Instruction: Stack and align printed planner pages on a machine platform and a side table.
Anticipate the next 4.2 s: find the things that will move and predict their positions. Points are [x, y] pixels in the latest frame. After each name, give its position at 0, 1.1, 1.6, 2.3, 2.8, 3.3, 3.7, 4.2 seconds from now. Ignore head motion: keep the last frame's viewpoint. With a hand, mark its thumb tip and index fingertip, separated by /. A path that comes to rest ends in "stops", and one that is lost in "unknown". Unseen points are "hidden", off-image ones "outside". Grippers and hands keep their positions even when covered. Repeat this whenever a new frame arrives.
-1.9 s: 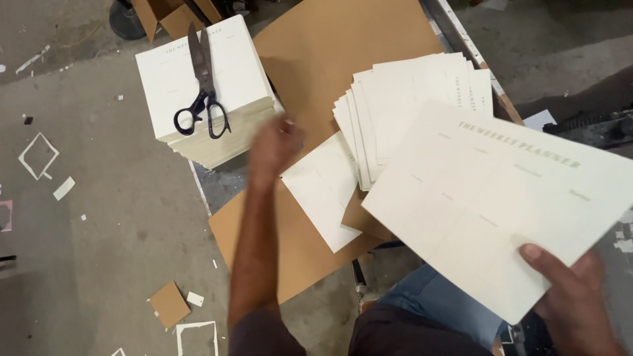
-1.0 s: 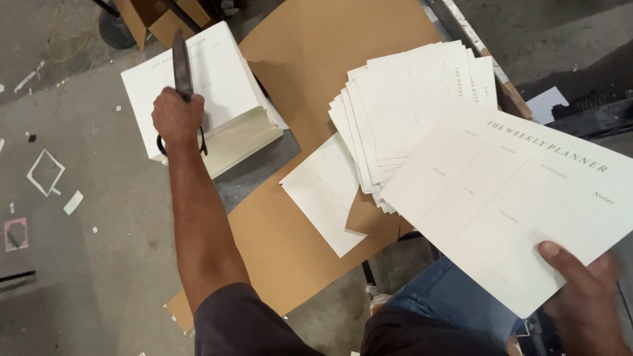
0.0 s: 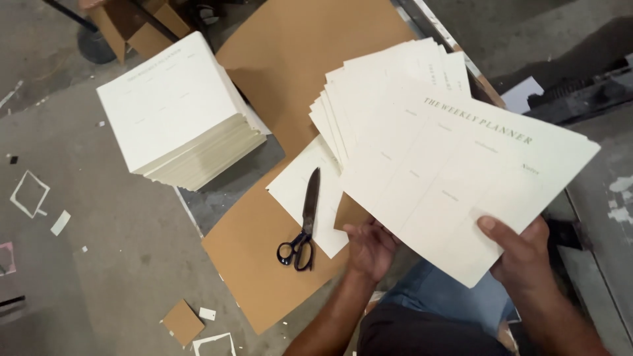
large black-handled scissors: [307, 225] [307, 225] [307, 225] [307, 225] [306, 204] [156, 123] [157, 111] [173, 81]
batch of weekly planner pages: [463, 178] [196, 52] [148, 88] [156, 80] stops
left hand: [347, 227]/[392, 211] [198, 102]/[165, 90] [150, 123]/[147, 128] [159, 149]/[176, 159] [313, 211]/[299, 204] [164, 119]/[152, 126] [167, 115]/[139, 115] [328, 132]/[309, 121]
right hand: [487, 219]/[492, 191] [485, 180]/[476, 155] [502, 197]/[494, 181] [500, 201]/[492, 187] [500, 215]/[492, 199] [512, 224]/[504, 210] [510, 227]/[504, 213] [490, 221]/[487, 208]

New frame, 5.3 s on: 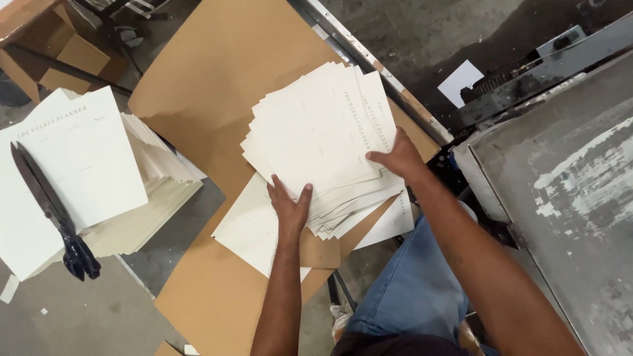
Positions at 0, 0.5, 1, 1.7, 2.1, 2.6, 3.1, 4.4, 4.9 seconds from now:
batch of weekly planner pages: [321, 138] [324, 141] [326, 144] [331, 185] [287, 269] [611, 288] outside outside outside
left hand: [310, 187]/[272, 179] [308, 191]/[272, 179] [311, 198]/[276, 178] [305, 202]/[274, 179] [286, 254]/[274, 225] [504, 271]/[511, 235] outside outside outside
right hand: [368, 156]/[387, 133] [375, 140]/[394, 124] [365, 164]/[367, 142] [355, 208]/[368, 181] [344, 300]/[330, 259] outside outside outside outside

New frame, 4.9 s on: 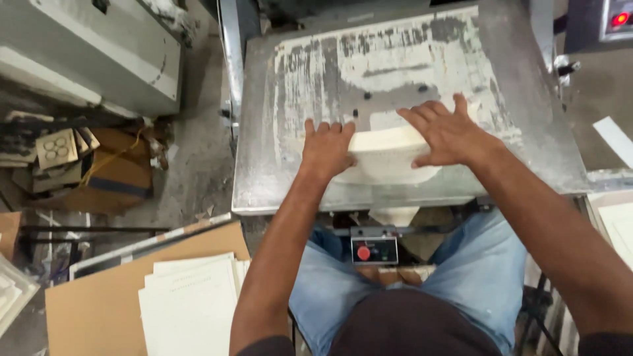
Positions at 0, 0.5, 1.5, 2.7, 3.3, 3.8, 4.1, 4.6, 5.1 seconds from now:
batch of weekly planner pages: [391, 153] [394, 156] [382, 173] [390, 160] [394, 167] [401, 148] [393, 152] [397, 157] [395, 172]
left hand: [353, 169]/[349, 131] [348, 174]/[345, 134] [291, 141]/[317, 127] [346, 176]/[329, 147] [353, 194]/[332, 149] [357, 168]/[339, 151] [356, 189]/[332, 150] [358, 179]/[339, 163] [358, 188]/[344, 155]
right hand: [416, 173]/[404, 113] [438, 172]/[445, 111] [422, 195]/[433, 133] [425, 171]/[430, 147] [425, 187]/[433, 136] [423, 162]/[434, 146] [423, 182]/[435, 148] [421, 170]/[440, 152] [420, 183]/[431, 145]

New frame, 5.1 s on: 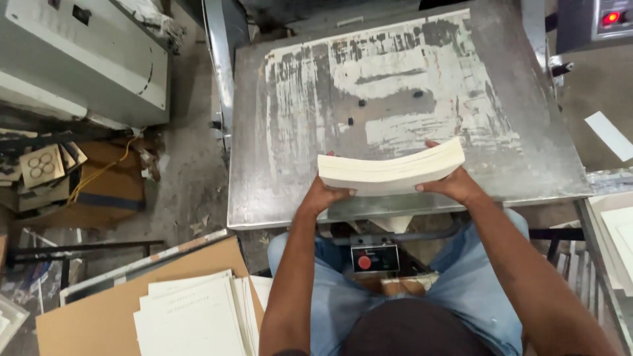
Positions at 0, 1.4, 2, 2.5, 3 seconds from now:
batch of weekly planner pages: [391, 173] [384, 165] [387, 154] [384, 156] [384, 161]
left hand: [353, 191]/[338, 157] [353, 195]/[326, 158] [348, 184]/[327, 163] [347, 188]/[328, 167] [348, 190]/[331, 167]
right hand: [416, 183]/[426, 144] [418, 180]/[441, 140] [415, 172]/[433, 144] [416, 173]/[428, 149] [412, 178]/[419, 158]

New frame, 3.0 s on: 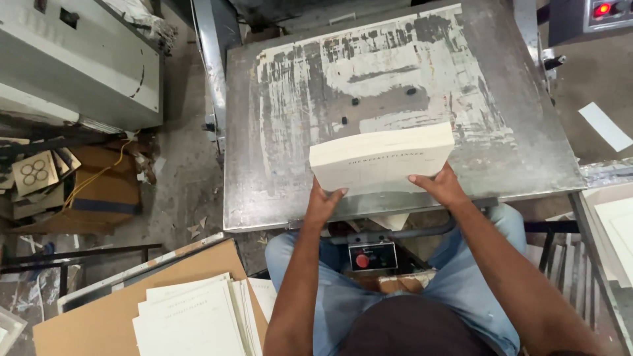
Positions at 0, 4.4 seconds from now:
batch of weekly planner pages: [382, 160] [257, 186]
left hand: [346, 190]/[329, 167] outside
right hand: [411, 177]/[418, 157] [285, 157]/[280, 164]

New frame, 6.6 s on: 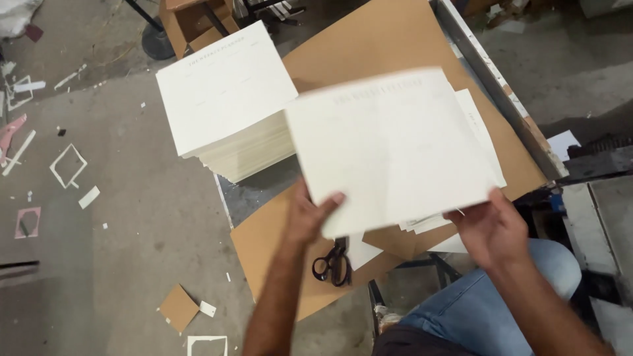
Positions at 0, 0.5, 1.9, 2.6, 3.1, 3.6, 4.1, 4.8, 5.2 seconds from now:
batch of weekly planner pages: [391, 153] [225, 73] [245, 61] [245, 61] [245, 61] [245, 61] [245, 61] [245, 61] hidden
batch of weekly planner pages: [480, 143] [480, 143] [480, 143] [431, 146] [430, 139] [435, 135] [432, 135] [603, 179] outside
left hand: [343, 195]/[325, 168] [193, 107]/[189, 100] [377, 185]/[354, 171] [380, 174]/[359, 177] [377, 167]/[360, 170] [373, 166]/[356, 168] [378, 171]/[368, 161] [477, 218]/[474, 190] outside
right hand: [497, 187]/[472, 174] [363, 141]/[361, 131] [475, 225]/[474, 217] [451, 181]/[471, 162] [443, 184]/[465, 163] [446, 181]/[465, 158] [441, 180]/[464, 158] [606, 265]/[613, 237] outside

